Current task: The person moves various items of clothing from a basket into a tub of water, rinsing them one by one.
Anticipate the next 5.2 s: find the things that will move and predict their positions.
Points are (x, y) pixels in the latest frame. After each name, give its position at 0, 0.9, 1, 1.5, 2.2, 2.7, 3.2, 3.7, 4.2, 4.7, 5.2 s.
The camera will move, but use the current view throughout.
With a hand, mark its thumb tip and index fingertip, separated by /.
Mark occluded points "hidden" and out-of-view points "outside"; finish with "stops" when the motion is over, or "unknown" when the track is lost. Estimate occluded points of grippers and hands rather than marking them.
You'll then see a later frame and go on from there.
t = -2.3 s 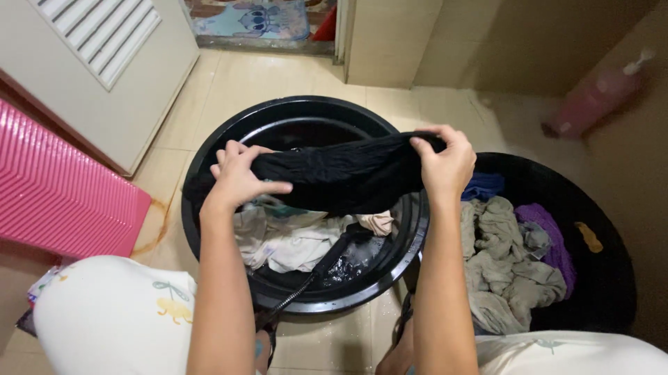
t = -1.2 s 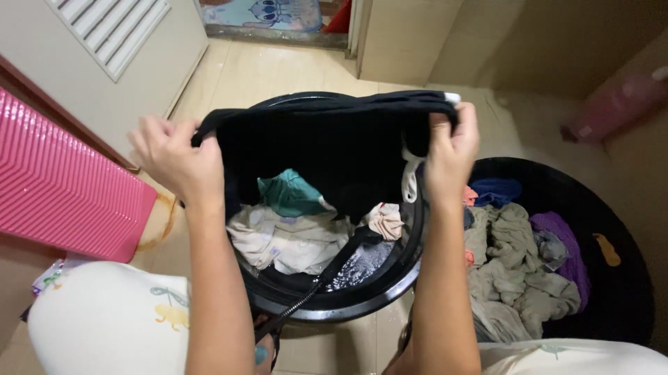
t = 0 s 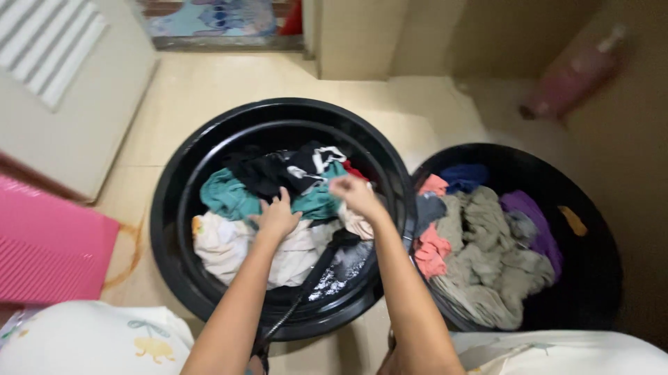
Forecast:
coral pink shirt: (431, 240) (443, 249) (457, 235) (428, 230) (291, 187) (281, 224) (279, 230) (302, 220) (276, 211) (279, 198) (279, 220)
left hand: (302, 215)/(285, 187) (393, 239)/(395, 232) (390, 234)/(393, 230) (327, 172)/(350, 175) (230, 184)/(223, 176) (267, 219)/(271, 218) (267, 203)/(259, 209) (275, 201)/(273, 193) (169, 165)/(175, 164) (151, 158)/(153, 142) (277, 250)/(270, 224)
right hand: (332, 187)/(332, 181) (452, 222)/(453, 229) (478, 207)/(474, 214) (457, 178)/(458, 173) (419, 138)/(421, 129) (331, 204)/(329, 190) (327, 207)/(333, 198) (336, 160)/(336, 169) (371, 169)/(371, 154) (386, 147)/(372, 136) (306, 230)/(302, 192)

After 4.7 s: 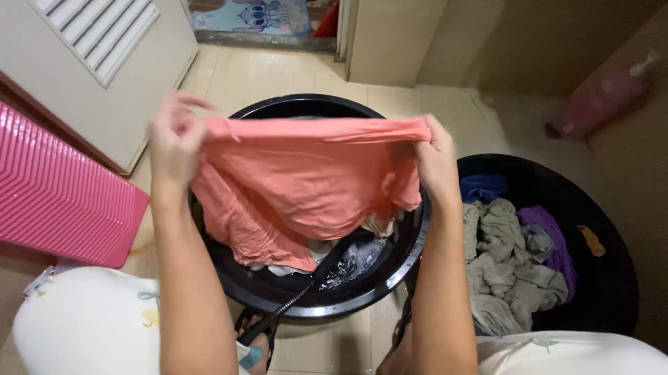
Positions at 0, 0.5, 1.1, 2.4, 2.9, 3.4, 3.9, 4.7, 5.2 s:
coral pink shirt: (308, 177) (300, 206) stops
small dark gray garment: (434, 239) (434, 239) (434, 239) (354, 248) (357, 235) (359, 251) stops
navy blue garment: (482, 187) (482, 187) (482, 187) (482, 187) (482, 187) (482, 187) (482, 187) (486, 169) (337, 167)
left hand: (204, 122)/(207, 109) (296, 232)/(293, 208) (385, 204)/(383, 194) (337, 253)/(335, 240) (348, 247)/(345, 237) (391, 222)/(392, 220) (435, 198)/(437, 197) (426, 200)/(431, 200) (324, 150)/(335, 156)
right hand: (415, 136)/(403, 126) (325, 217)/(325, 181) (446, 193)/(444, 204) (371, 233)/(373, 231) (351, 274)/(357, 263) (431, 181)/(435, 180) (477, 165)/(471, 165) (489, 167)/(493, 171) (342, 149)/(351, 151)

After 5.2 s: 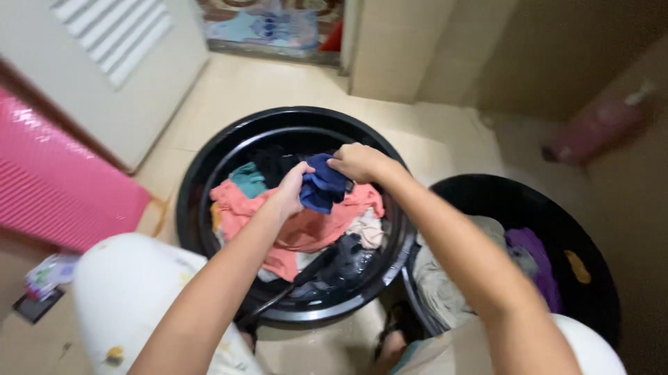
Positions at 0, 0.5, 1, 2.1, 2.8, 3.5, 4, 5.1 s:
navy blue garment: (324, 182) (281, 189) (277, 265) (266, 268) stops
blue-gray camouflage garment: (522, 260) (522, 260) (522, 260) (527, 263) (455, 200) (360, 181) (369, 201) (349, 206)
left hand: (314, 165)/(325, 171) (278, 197)/(274, 178) (277, 276)/(270, 264) (470, 257)/(466, 259) (424, 209)/(428, 195) (294, 184)/(306, 169) (356, 201)/(348, 172) (321, 211)/(315, 191)
right hand: (329, 165)/(340, 168) (324, 154)/(318, 165) (300, 240)/(305, 229) (510, 271)/(524, 254) (469, 178)/(466, 179) (403, 159)/(396, 162) (362, 196)/(358, 186) (374, 221)/(375, 216)

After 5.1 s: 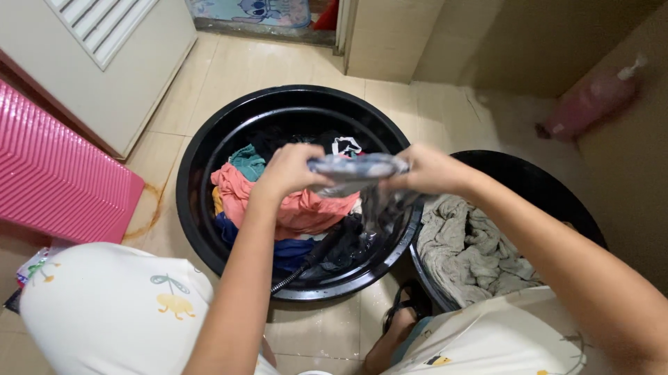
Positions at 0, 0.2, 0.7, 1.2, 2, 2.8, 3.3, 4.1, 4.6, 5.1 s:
blue-gray camouflage garment: (360, 179) (361, 185) (362, 187) (355, 188) (310, 154) (301, 151) stops
purple dotted garment: hidden hidden hidden hidden hidden (542, 229) (529, 222) (519, 193) (328, 155) (289, 214)
left hand: (332, 185)/(324, 165) (326, 158)/(318, 146) (335, 156)/(326, 154) (300, 149)/(299, 144) (322, 187)/(315, 175) (467, 226)/(475, 212) (461, 240)/(470, 229) (429, 219)/(434, 211) (295, 153)/(300, 154) (242, 197)/(241, 196)
right hand: (387, 193)/(386, 188) (398, 186)/(399, 182) (418, 168)/(416, 164) (421, 167)/(423, 157) (360, 156)/(357, 144) (535, 226)/(539, 219) (527, 250)/(549, 254) (544, 155)/(534, 164) (347, 150)/(355, 122) (329, 179)/(323, 169)

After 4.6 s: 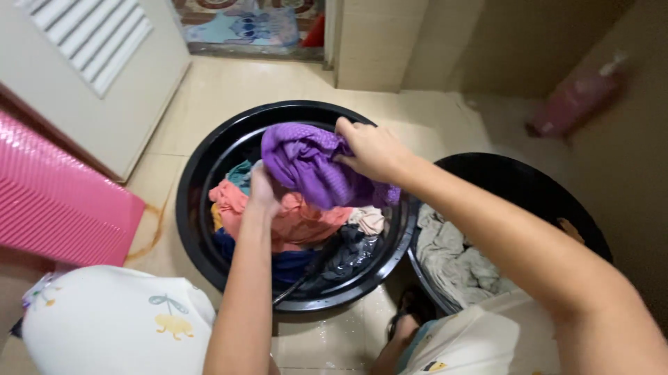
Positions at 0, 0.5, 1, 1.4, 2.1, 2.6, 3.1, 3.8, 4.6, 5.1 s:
purple dotted garment: (318, 167) (287, 226) (277, 265) (281, 261) stops
dark green garment: hidden hidden hidden hidden (553, 250) (538, 228) (513, 196) (336, 142) (286, 140) (275, 123)
light orange garment: hidden hidden hidden hidden hidden (562, 230) (554, 232) (326, 214) (300, 224) (299, 223)
left hand: (288, 167)/(293, 167) (240, 212)/(239, 212) (276, 264)/(272, 263) (304, 205)/(299, 195) (460, 224)/(468, 209) (465, 218)/(472, 208) (442, 215)/(445, 209) (309, 168)/(327, 167) (293, 233)/(293, 235) (294, 230)/(293, 226)
right hand: (335, 161)/(341, 133) (322, 189)/(316, 180) (298, 255)/(293, 245) (356, 176)/(347, 170) (553, 225)/(556, 223) (534, 240)/(558, 240) (517, 179)/(530, 184) (352, 121)/(350, 127) (290, 91)/(296, 114) (294, 69)/(292, 65)

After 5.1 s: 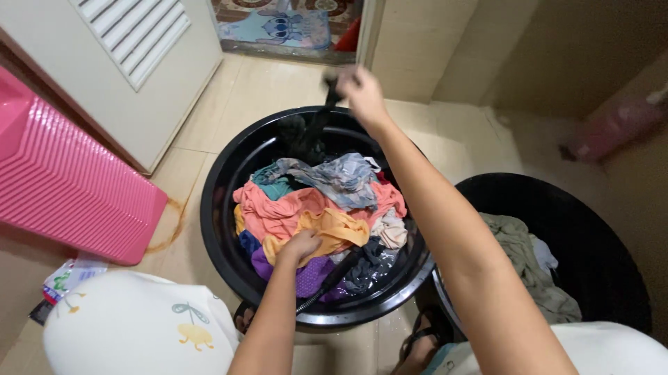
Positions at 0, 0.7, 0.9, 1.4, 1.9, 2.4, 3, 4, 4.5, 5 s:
dark green garment: (309, 130) (324, 147) stops
pale lavender garment: (543, 253) (543, 253) (543, 253) (544, 245) (588, 231) (497, 192) (420, 196) (395, 183) stops
large khaki-gray garment: (522, 266) (522, 266) (522, 266) (522, 266) (522, 266) (522, 266) (522, 266) (522, 266) (509, 280) (525, 258)
left hand: (318, 240)/(317, 235) (458, 264)/(461, 238) (464, 273)/(469, 255) (467, 270)/(468, 248) (469, 272)/(471, 250) (479, 265)/(465, 232) (389, 228)/(392, 227) (451, 240)/(448, 241) (439, 249)/(441, 250) (396, 203)/(400, 205)
right hand: (340, 81)/(339, 77) (542, 216)/(531, 215) (549, 247)/(544, 248) (539, 251)/(549, 258) (581, 230)/(591, 224) (489, 170)/(488, 169) (413, 164)/(416, 158) (472, 265)/(500, 272) (469, 288)/(483, 282) (531, 226)/(535, 221)

